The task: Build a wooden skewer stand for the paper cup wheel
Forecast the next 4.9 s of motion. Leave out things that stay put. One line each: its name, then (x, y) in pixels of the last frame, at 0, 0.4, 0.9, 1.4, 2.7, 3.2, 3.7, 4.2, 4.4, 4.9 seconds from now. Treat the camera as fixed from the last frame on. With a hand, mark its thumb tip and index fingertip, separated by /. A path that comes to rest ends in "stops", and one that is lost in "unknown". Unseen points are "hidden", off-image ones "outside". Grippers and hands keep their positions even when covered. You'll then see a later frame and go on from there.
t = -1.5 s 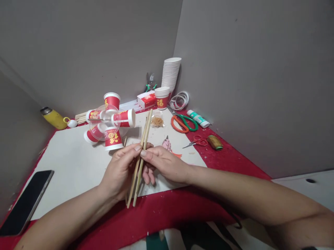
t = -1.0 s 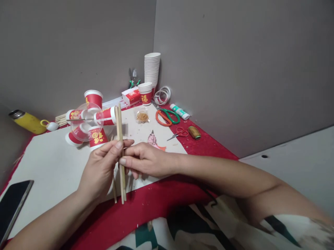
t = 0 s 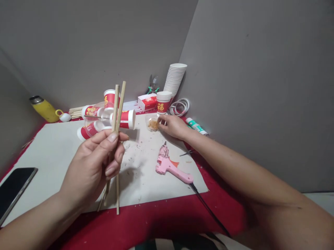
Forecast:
pair of wooden skewers: (114, 139) (118, 143) (120, 147) (133, 161) (135, 165) stops
clear bag of rubber bands: (153, 124) (153, 125) (152, 124) (153, 125) (154, 139) stops
left hand: (118, 134)/(128, 139) (123, 138)/(131, 145) (128, 138)/(134, 144) (142, 148)/(144, 154) (142, 151)/(145, 155) (143, 153)/(145, 157) stops
right hand: (161, 125)/(158, 124) (158, 125)/(158, 117) (155, 118)/(153, 115) (154, 120)/(154, 120) (151, 124)/(155, 131) (151, 123)/(158, 127) (155, 125)/(156, 132) (155, 126)/(157, 133) (156, 127)/(158, 134) (155, 118)/(157, 124)

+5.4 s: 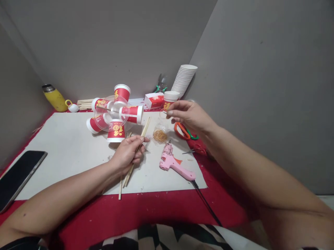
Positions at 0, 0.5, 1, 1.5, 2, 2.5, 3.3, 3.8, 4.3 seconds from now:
pair of wooden skewers: (137, 151) (140, 149) (139, 145) (146, 152) (150, 162) (147, 160) (150, 152) (150, 152) (145, 145)
yellow rubber band: (163, 115) (154, 142) (154, 146) (177, 125) (169, 133) (169, 136) (166, 148) (164, 146) (155, 141)
left hand: (144, 139)/(149, 142) (155, 143)/(151, 147) (153, 142)/(149, 147) (156, 143)/(159, 157) (161, 151)/(167, 166) (159, 150)/(163, 156) (155, 154)/(159, 143) (151, 155)/(168, 143) (152, 144)/(151, 143)
right hand: (166, 113)/(170, 111) (157, 142)/(156, 137) (161, 152)/(155, 154) (176, 123)/(167, 123) (167, 131)/(163, 132) (167, 135)/(168, 134) (164, 155)/(159, 150) (160, 154)/(161, 146) (160, 146)/(158, 139)

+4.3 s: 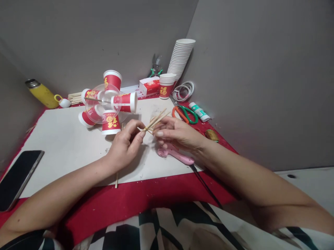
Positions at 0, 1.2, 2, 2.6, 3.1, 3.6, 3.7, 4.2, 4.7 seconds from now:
pair of wooden skewers: (139, 135) (141, 138) (142, 140) (140, 135) (143, 138) (139, 137) (137, 137) (135, 141) (144, 137)
yellow rubber band: (149, 130) (161, 124) (157, 129) (153, 128) (157, 126) (164, 125) (162, 124) (159, 124) (157, 124)
left hand: (145, 133)/(145, 133) (143, 139)/(157, 126) (147, 140)/(153, 126) (145, 133)/(151, 120) (148, 137)/(154, 121) (138, 138)/(158, 127) (136, 138)/(156, 126) (135, 139)/(152, 124) (152, 134)/(150, 137)
right hand: (154, 135)/(152, 128) (177, 110)/(165, 112) (164, 132)/(158, 135) (158, 137)/(161, 141) (171, 118)/(177, 124) (170, 115)/(176, 119) (168, 114)/(172, 118) (164, 123)/(159, 125) (163, 143)/(155, 140)

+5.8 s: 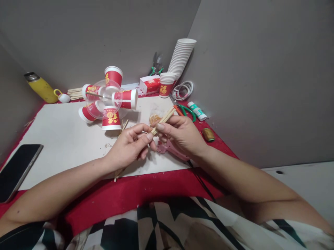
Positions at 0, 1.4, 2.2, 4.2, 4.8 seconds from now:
pair of wooden skewers: (146, 140) (121, 119) (41, 101) (60, 107) (72, 99)
red paper cup wheel: (108, 99) (108, 99) (108, 99) (113, 89) (124, 85)
yellow rubber band: (159, 126) (119, 105) (32, 86) (55, 97) (73, 90)
left hand: (158, 134)/(157, 137) (134, 107)/(136, 102) (43, 83)/(46, 93) (63, 102)/(66, 98) (78, 94)/(81, 89)
right hand: (156, 125)/(155, 128) (135, 129)/(129, 134) (121, 138)/(118, 139) (131, 101)/(131, 103) (146, 103)/(157, 110)

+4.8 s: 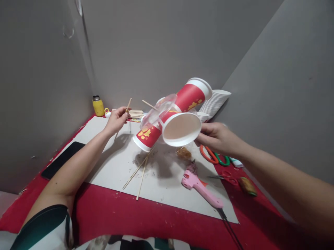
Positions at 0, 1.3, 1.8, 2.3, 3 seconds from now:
red paper cup wheel: (171, 117) (145, 121) (147, 120) (146, 120) (152, 114)
right hand: (188, 134)/(196, 142) (157, 130)/(157, 134) (158, 130)/(157, 133) (158, 128)/(158, 131) (163, 123)/(162, 126)

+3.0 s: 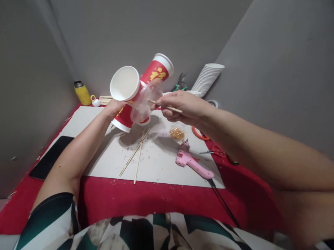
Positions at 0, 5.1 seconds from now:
tied pair of wooden skewers: (137, 151) (160, 116)
right hand: (154, 106)/(153, 109) (153, 114)/(150, 104)

